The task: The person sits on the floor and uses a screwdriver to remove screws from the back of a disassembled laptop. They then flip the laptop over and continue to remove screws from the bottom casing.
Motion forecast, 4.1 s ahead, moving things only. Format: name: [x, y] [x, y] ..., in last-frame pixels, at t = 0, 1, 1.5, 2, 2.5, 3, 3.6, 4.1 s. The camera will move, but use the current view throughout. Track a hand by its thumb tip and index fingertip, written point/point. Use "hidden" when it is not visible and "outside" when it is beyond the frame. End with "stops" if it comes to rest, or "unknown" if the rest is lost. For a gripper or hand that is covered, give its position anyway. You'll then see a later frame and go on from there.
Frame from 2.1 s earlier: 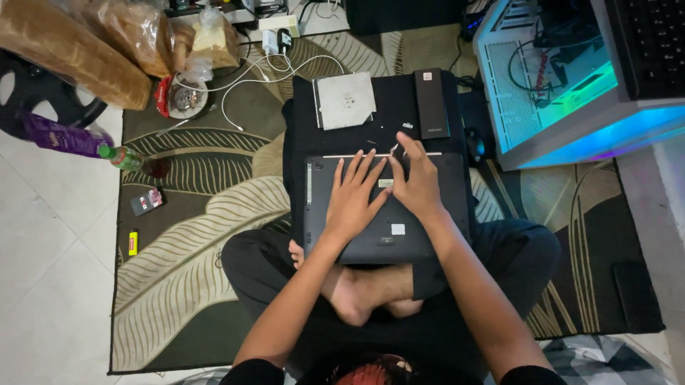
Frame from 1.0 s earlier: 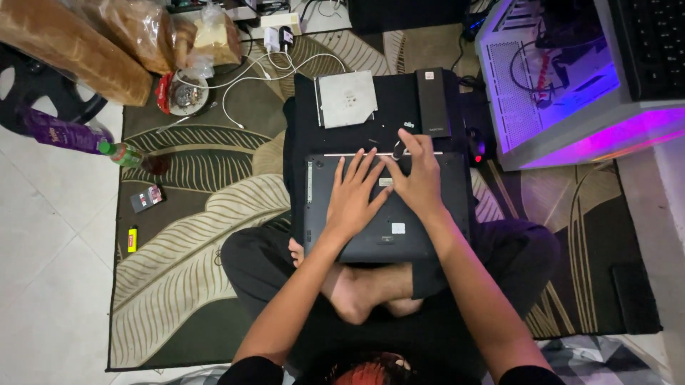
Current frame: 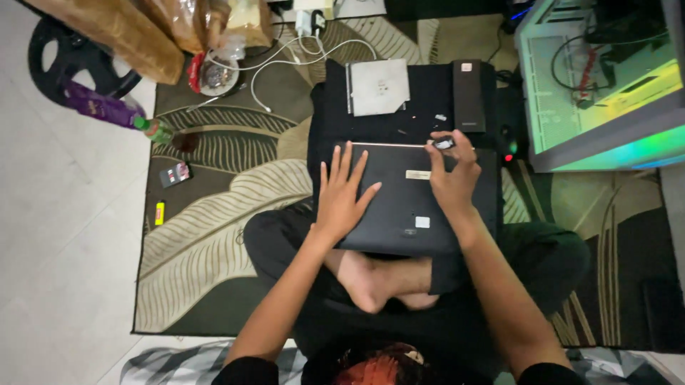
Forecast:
black and silver screwdriver: [443, 143] [365, 139] [366, 139] [366, 139] [367, 141] [363, 140] [371, 126] [342, 127]
right hand: [431, 146]/[460, 128] [364, 148]/[364, 120] [366, 148]/[362, 123] [363, 149]/[363, 120] [366, 151]/[365, 124] [366, 150]/[362, 124] [365, 140]/[383, 107] [335, 139]/[337, 108]

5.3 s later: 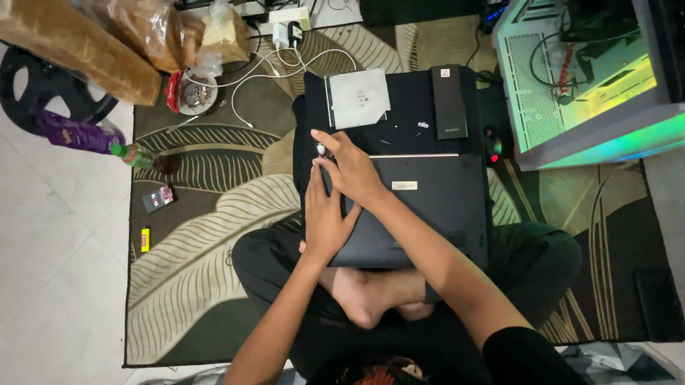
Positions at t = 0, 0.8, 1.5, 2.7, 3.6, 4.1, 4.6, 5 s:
black and silver screwdriver: [323, 149] [439, 165] [425, 218] [412, 229] [406, 226] stops
black cigarette pack: [158, 199] [158, 199] [158, 199] [158, 199] [141, 221] hidden hidden hidden
left hand: [362, 200]/[340, 168] [366, 199]/[343, 165] [365, 198]/[344, 166] [303, 188]/[295, 171] [175, 205]/[158, 203] unknown
right hand: [320, 161]/[316, 133] [416, 176]/[461, 150] [413, 225]/[442, 202] [402, 231]/[417, 222] [397, 231]/[414, 222] [399, 231]/[419, 217] [401, 227]/[415, 217] [396, 222]/[410, 213]

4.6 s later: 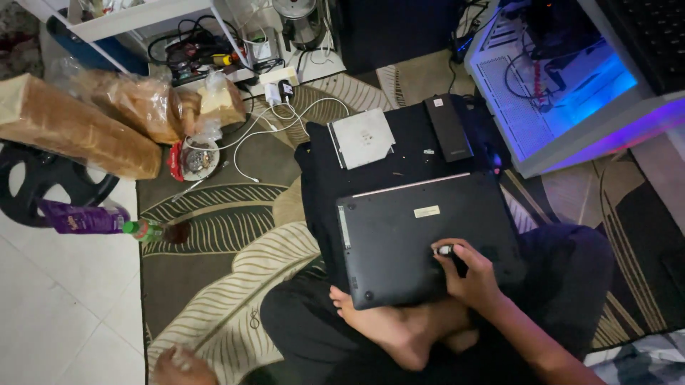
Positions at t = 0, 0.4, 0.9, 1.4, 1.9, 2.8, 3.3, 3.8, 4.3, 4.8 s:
black and silver screwdriver: [446, 250] [444, 250] [447, 242] [444, 247] [527, 224] [531, 227] [534, 223] [531, 223] [551, 224] [563, 256]
left hand: [191, 335]/[188, 337] [363, 256]/[361, 244] [417, 237]/[406, 211] [415, 233]/[405, 210] [416, 232]/[405, 211] [416, 231]/[408, 211] [417, 231]/[408, 212] [416, 231]/[408, 212] stops
right hand: [436, 257]/[452, 244] [432, 253]/[446, 241] [439, 248]/[447, 231] [438, 247]/[445, 233] [491, 233]/[521, 225] [513, 229]/[540, 210] [517, 228]/[548, 211] [512, 228]/[540, 206] [526, 228]/[567, 211] [541, 260]/[588, 243]

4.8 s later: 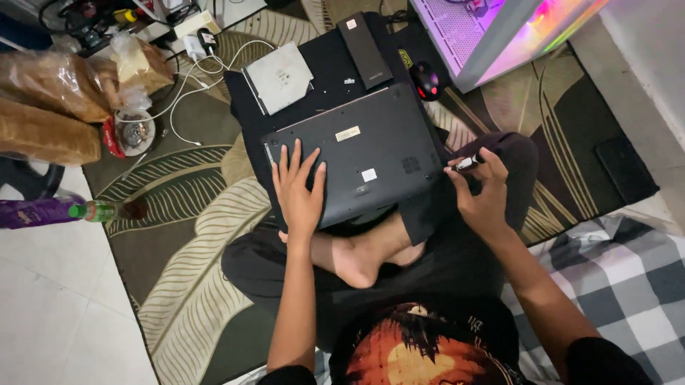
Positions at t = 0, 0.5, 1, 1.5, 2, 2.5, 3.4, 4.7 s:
black and silver screwdriver: [467, 163] [449, 170] [456, 168] [456, 171] [452, 166] [452, 166] [446, 168] [416, 183]
left hand: [324, 164]/[320, 149] [321, 164]/[319, 152] [319, 165]/[319, 152] [316, 163]/[318, 152] [317, 162]/[318, 151] [315, 163]/[317, 151] [313, 164]/[316, 153] [311, 206]/[314, 208]
right hand: [451, 170]/[484, 145] [435, 174]/[454, 154] [442, 174]/[463, 149] [439, 176]/[459, 154] [438, 173]/[455, 151] [437, 172]/[452, 151] [429, 175]/[460, 151] [404, 191]/[416, 173]

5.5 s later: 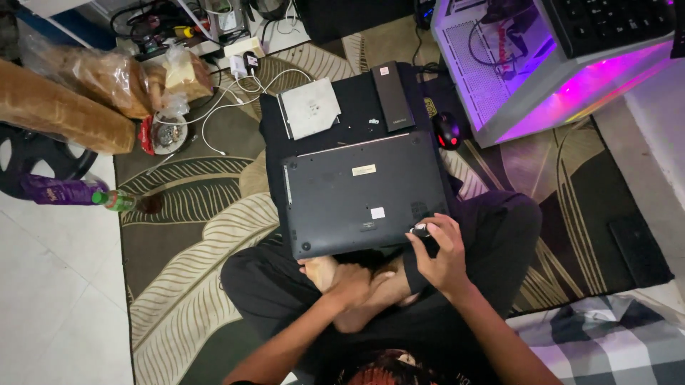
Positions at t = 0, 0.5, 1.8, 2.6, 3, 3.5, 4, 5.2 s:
black and silver screwdriver: [422, 230] [422, 230] [420, 231] [424, 226] [416, 229] [393, 194] [383, 194] [374, 227]
left hand: [393, 273]/[365, 288] [396, 270]/[367, 286] [392, 259]/[367, 281] [370, 256]/[371, 273] [339, 228]/[332, 201] [354, 214]/[342, 184] [348, 206]/[339, 182] [330, 176]/[323, 155]
right hand: [408, 235]/[428, 224] [408, 235]/[431, 226] [408, 236]/[426, 222] [413, 234]/[431, 215] [411, 237]/[425, 215] [383, 205]/[408, 177] [376, 202]/[384, 179] [368, 237]/[375, 213]

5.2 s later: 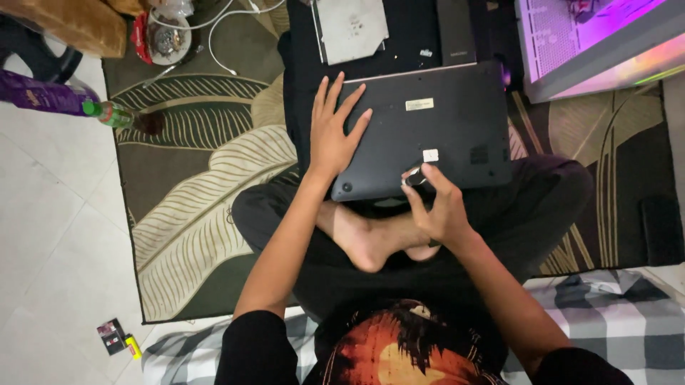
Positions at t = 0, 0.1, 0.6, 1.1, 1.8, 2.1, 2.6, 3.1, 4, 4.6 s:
black and silver screwdriver: [415, 178] [408, 182] [405, 182] [404, 183] [354, 175] [338, 187] [332, 190] [335, 188] [326, 125] [322, 133]
left hand: [369, 112]/[364, 86] [370, 112]/[364, 87] [370, 111]/[364, 86] [369, 112]/[363, 87] [321, 104]/[338, 83] [317, 103]/[340, 84] [343, 151]/[336, 90] [340, 161]/[328, 88] [337, 160]/[325, 89] [331, 159]/[326, 91]
right hand: [405, 187]/[422, 162] [398, 191]/[411, 170] [398, 192]/[406, 173] [397, 188]/[403, 166] [351, 189]/[361, 163] [342, 195]/[336, 180] [336, 194]/[327, 186] [337, 192]/[329, 184] [327, 142]/[328, 106] [320, 141]/[310, 116]

